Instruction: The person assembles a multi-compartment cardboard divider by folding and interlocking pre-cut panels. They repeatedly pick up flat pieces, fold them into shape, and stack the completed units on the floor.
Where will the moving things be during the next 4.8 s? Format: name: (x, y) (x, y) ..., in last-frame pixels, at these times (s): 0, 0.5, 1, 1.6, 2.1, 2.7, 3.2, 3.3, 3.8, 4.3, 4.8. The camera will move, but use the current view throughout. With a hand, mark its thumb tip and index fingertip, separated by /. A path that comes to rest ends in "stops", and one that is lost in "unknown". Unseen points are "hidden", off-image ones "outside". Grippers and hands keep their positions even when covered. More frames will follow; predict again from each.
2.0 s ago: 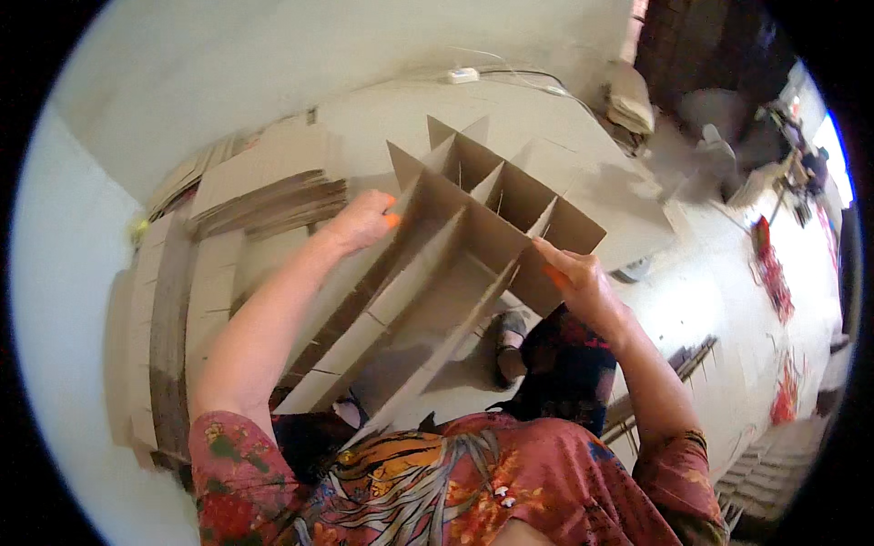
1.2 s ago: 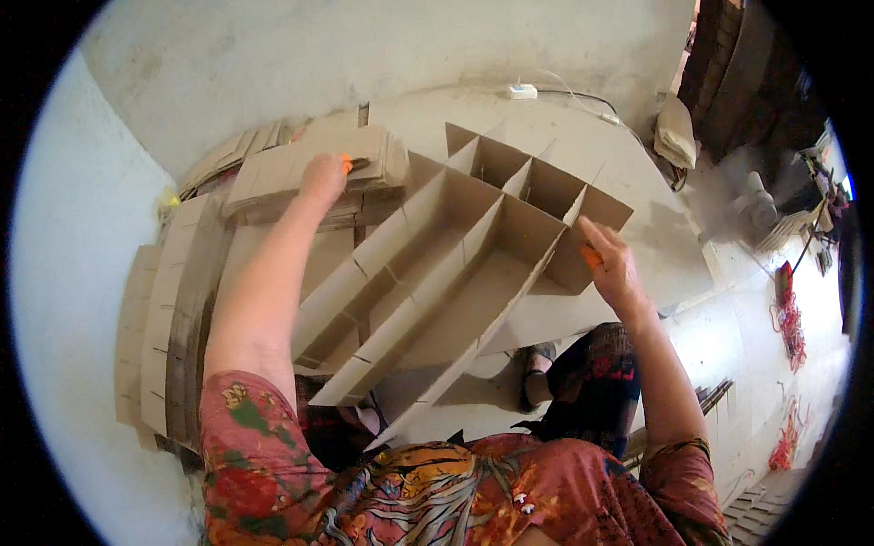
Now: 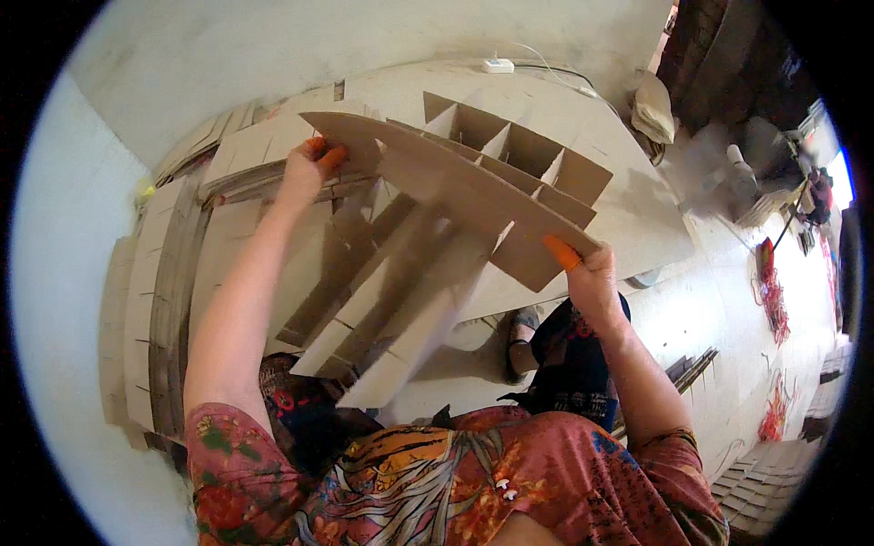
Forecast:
cardboard grid divider: (444, 246) (444, 246) (450, 240) (458, 241) (457, 243) (467, 238) (463, 230) (459, 228) (454, 214) (461, 181) (536, 124)
short slotted cardboard strip: (451, 188) (458, 211) (461, 217) (471, 213) (473, 210) (474, 209) (479, 194) (472, 193) (459, 204) (476, 165) hidden
short slotted cardboard strip: hidden hidden hidden hidden hidden hidden hidden hidden (283, 133) (280, 138) (430, 140)
left hand: (341, 146)/(341, 141) (353, 178)/(351, 172) (463, 305)/(440, 290) (445, 301)/(430, 297) (443, 305)/(429, 293) (420, 254)/(438, 216) (388, 210)/(371, 185) (362, 208)/(346, 182) (358, 190)/(348, 186) (326, 143)/(321, 137) (434, 235)/(456, 206)
right hand: (548, 248)/(541, 231) (549, 253)/(546, 250) (544, 258)/(539, 247) (558, 250)/(553, 237) (553, 270)/(551, 252) (563, 266)/(547, 216) (573, 262)/(555, 211) (568, 263)/(549, 215) (566, 253)/(541, 211) (562, 228)/(552, 187) (515, 177)/(498, 165)

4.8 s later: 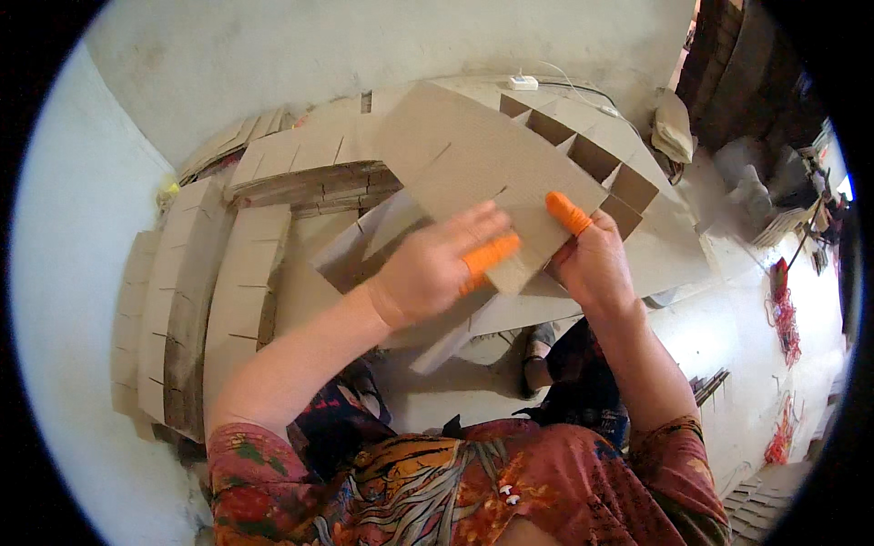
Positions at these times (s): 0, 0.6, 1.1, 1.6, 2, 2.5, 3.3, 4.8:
cardboard grid divider: (580, 157) (580, 157) (580, 157) (519, 218) (517, 215) (504, 224) (474, 229) (472, 240)
short slotted cardboard strip: (485, 171) (486, 198) (478, 223) (484, 242) (483, 238) (484, 250) (464, 250) hidden
short slotted cardboard strip: hidden hidden hidden hidden hidden (304, 165) (279, 187) (429, 287)
left hand: (477, 261)/(501, 235) (364, 146)/(359, 138) (372, 193)/(361, 188) (428, 284)/(420, 272) (419, 248)/(402, 236) (428, 258)/(419, 249) (300, 179)/(299, 166) (393, 341)/(392, 325)
right hand: (558, 209)/(542, 195) (593, 274)/(586, 263) (560, 302)/(559, 288) (573, 304)/(556, 254) (571, 299)/(549, 252) (559, 296)/(536, 260) (532, 275)/(545, 233) (514, 338)/(515, 328)

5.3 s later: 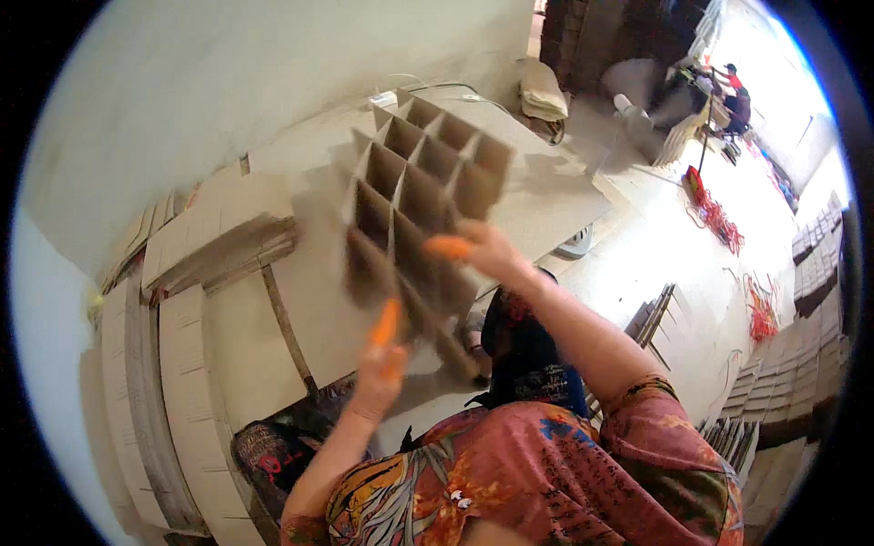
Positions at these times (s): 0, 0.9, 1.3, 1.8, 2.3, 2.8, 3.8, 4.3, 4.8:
cardboard grid divider: (423, 198) (739, 282) (651, 373) (639, 325) stops
short slotted cardboard strip: (212, 225) (212, 225) (212, 225) (212, 225) (191, 224) (270, 207) (312, 254) (327, 258) (322, 294)
long slotted cardboard strip: hidden hidden hidden hidden (169, 337) (169, 337) (193, 403) (348, 419) (336, 434)
left hand: (402, 343)/(394, 307) (414, 404)/(420, 401) (397, 412)/(400, 405) (258, 280)/(245, 258) (232, 223)/(229, 215) (315, 269)/(315, 245) (203, 322)/(196, 319) (369, 330)/(368, 316) (211, 346)/(192, 345)
right hand: (442, 242)/(456, 234) (688, 347)/(704, 324) (614, 399)/(619, 396) (560, 304)/(565, 288) (520, 302)/(518, 290) (447, 295)/(433, 290) (429, 308)/(422, 303) (446, 285)/(441, 283) (372, 298)/(361, 256)

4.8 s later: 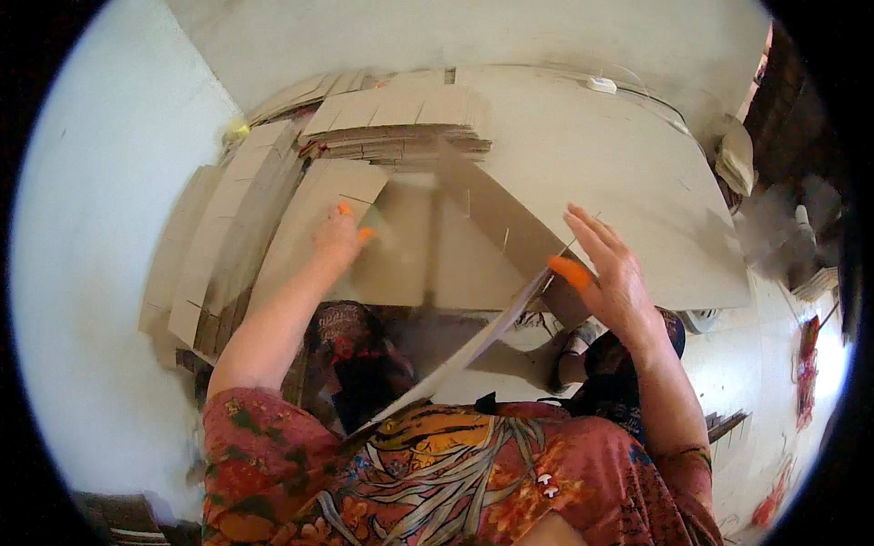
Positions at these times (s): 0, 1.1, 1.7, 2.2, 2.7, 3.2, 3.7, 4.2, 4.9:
short slotted cardboard strip: (512, 232) (538, 243) (527, 215) (585, 216) (630, 184) (650, 167) hidden hidden hidden
long slotted cardboard strip: (457, 358) (485, 374) (501, 357) (523, 344) (546, 307) (544, 298) hidden hidden hidden
long slotted cardboard strip: (307, 239) (458, 330) (471, 335) (503, 301) (551, 260) (549, 254) hidden hidden hidden
long slotted cardboard strip: hidden (312, 233) (331, 257) (454, 271) (533, 231) (547, 218) hidden hidden hidden
cardboard grid divider: hidden hidden hidden hidden hidden hidden (527, 296) (548, 251) (589, 247)
short slotted cardboard strip: hidden hidden hidden (398, 108) (395, 109) (393, 108) (605, 173) (659, 184) (635, 197)
left hand: (365, 225)/(346, 215) (373, 232)/(361, 214) (375, 183)/(362, 192) (462, 160)/(455, 155) (444, 121)/(438, 115) (439, 121)/(433, 117) (584, 271)/(603, 235) (457, 241)/(462, 234) (570, 258)/(575, 232)
right hand: (562, 259)/(571, 218) (587, 277)/(577, 249) (602, 296)/(593, 255) (638, 245)/(625, 218) (657, 187)/(654, 167) (622, 203)/(610, 191) (667, 233)/(664, 216) (711, 262)/(710, 251) (679, 280)/(679, 269)

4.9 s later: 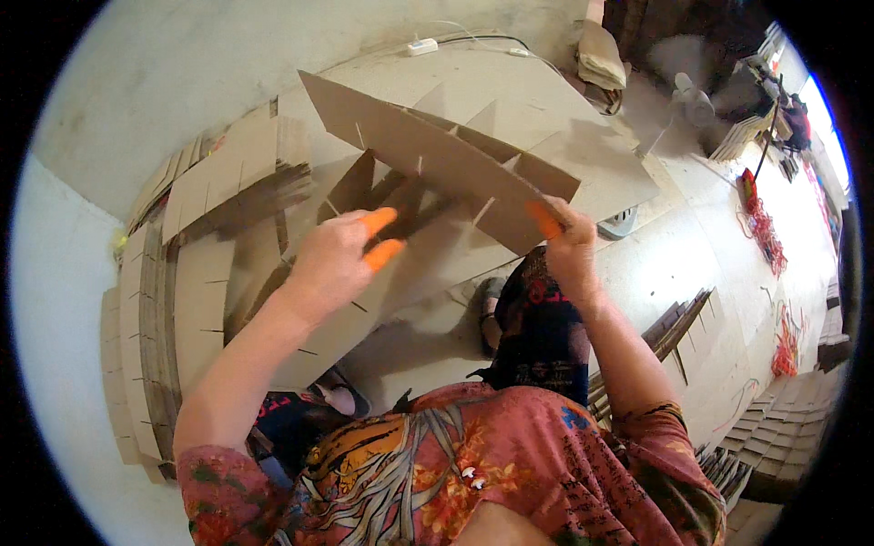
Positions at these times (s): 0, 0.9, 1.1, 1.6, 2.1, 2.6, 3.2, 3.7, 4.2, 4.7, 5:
cardboard grid divider: (403, 232) (422, 235) (423, 237) (414, 241) (359, 212) (298, 229) (298, 229) (298, 229) (343, 214) (371, 188) (433, 102)
short slotted cardboard strip: (430, 157) (442, 169) (449, 179) (444, 185) (403, 163) (384, 157) hidden hidden hidden hidden hidden
short slotted cardboard strip: hidden hidden hidden (219, 173) (219, 173) (222, 164) (356, 171) (363, 194) (380, 203) (393, 167) hidden
short slotted cardboard strip: hidden hidden hidden hidden hidden hidden hidden (214, 173) (214, 173) (212, 172) (302, 162)
left hand: (390, 250)/(388, 221) (403, 226)/(387, 218) (405, 224)/(390, 221) (354, 193)/(343, 187) (298, 165)/(281, 159) (264, 158)/(267, 141) (258, 154)/(259, 148) (286, 200)/(277, 185) (277, 192)/(268, 189) (248, 151)/(248, 145) (350, 247)/(355, 205)
right hand: (534, 213)/(530, 202) (533, 240)/(526, 201) (543, 240)/(525, 198) (542, 236)/(522, 197) (501, 200)/(467, 166) (433, 161)/(438, 138) (464, 198)/(456, 184) (465, 225)/(465, 164) (488, 221)/(444, 189) (476, 181)/(463, 141) (423, 155)/(420, 155)

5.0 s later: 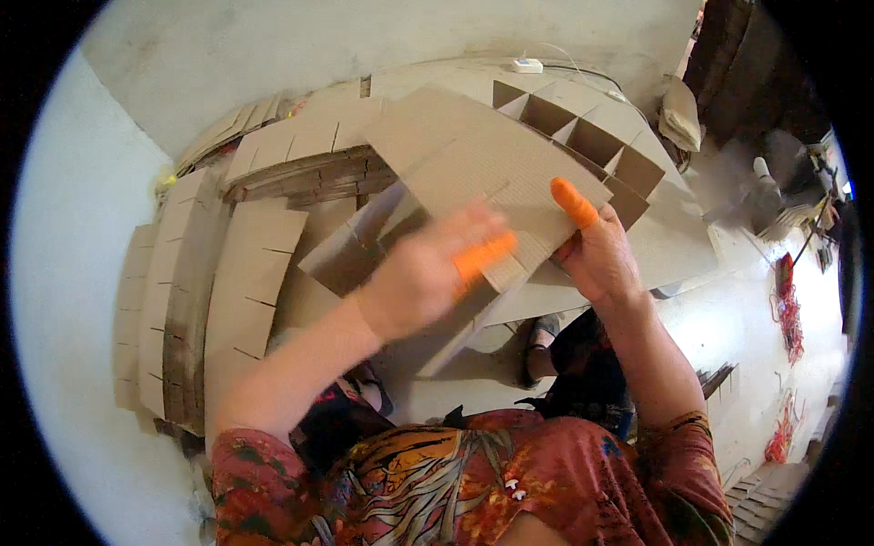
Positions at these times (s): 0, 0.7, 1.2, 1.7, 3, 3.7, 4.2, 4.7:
cardboard grid divider: (580, 143) (580, 143) (580, 143) (507, 194) (490, 198) (428, 267) (428, 267) (477, 220)
short slotted cardboard strip: (478, 171) (499, 184) (472, 217) (468, 216) (476, 216) hidden hidden hidden
short slotted cardboard strip: hidden hidden (303, 139) (303, 139) (295, 158) (432, 197) (427, 251) (427, 269)
left hand: (480, 268)/(500, 228) (259, 418)/(325, 354) (296, 314)/(315, 306) (308, 255)/(301, 237) (346, 161)/(338, 149) (372, 184)/(350, 148) (352, 190)/(351, 177) (372, 246)/(371, 239)
right hand: (563, 193)/(551, 189) (616, 256)/(610, 244) (560, 293)/(558, 282) (567, 288)/(547, 239) (552, 258)/(533, 226) (552, 258)/(544, 241) (518, 322)/(515, 311) (538, 325)/(509, 271)

